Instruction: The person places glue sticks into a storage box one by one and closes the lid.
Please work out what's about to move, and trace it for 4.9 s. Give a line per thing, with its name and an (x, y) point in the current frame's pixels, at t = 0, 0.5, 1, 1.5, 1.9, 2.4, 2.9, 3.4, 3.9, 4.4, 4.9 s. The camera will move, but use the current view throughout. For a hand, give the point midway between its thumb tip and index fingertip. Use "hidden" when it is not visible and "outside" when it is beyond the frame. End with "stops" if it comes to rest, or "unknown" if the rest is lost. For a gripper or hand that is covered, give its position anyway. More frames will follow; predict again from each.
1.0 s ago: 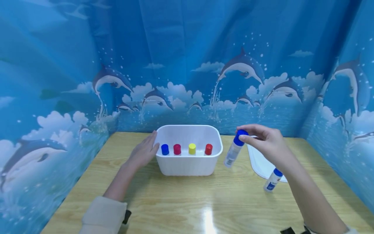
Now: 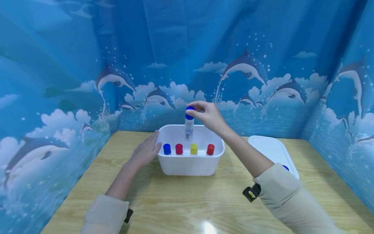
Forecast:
blue-capped glue stick: (189, 124) (175, 128) (173, 140) (173, 144) stops
right hand: (186, 109) (171, 116) (169, 129) (169, 136) (169, 139) (170, 138) (170, 137) (170, 137) (179, 129) (240, 134) (280, 158)

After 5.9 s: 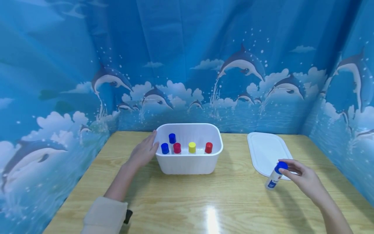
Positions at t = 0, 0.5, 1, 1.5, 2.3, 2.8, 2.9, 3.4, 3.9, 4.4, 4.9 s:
blue-capped glue stick: (276, 175) (270, 170) (253, 155) (233, 141) (204, 121) (193, 123) (191, 126) (186, 139) (185, 144) stops
right hand: (280, 165) (273, 158) (257, 142) (236, 128) (204, 107) (192, 111) (189, 115) (183, 130) (181, 137) stops

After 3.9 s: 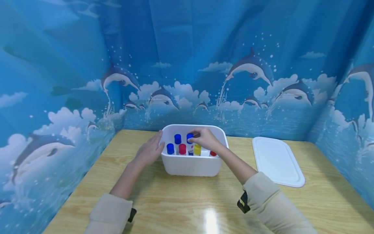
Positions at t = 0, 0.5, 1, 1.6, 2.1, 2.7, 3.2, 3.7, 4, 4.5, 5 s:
right hand: (187, 137) (186, 141) (187, 140) (187, 139) (187, 138) (203, 128) (275, 139) (300, 164) (302, 171) (303, 175) (305, 177)

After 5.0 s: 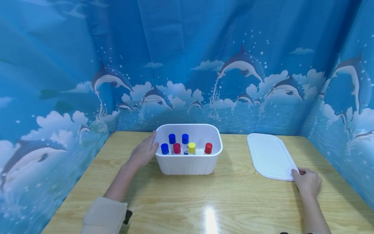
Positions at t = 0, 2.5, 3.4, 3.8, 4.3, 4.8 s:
white plastic box lid: (272, 156) (269, 150) (244, 131) (225, 132) (208, 133) (193, 127)
right hand: (298, 171) (299, 151) (273, 122) (253, 117) (233, 115) (227, 114)

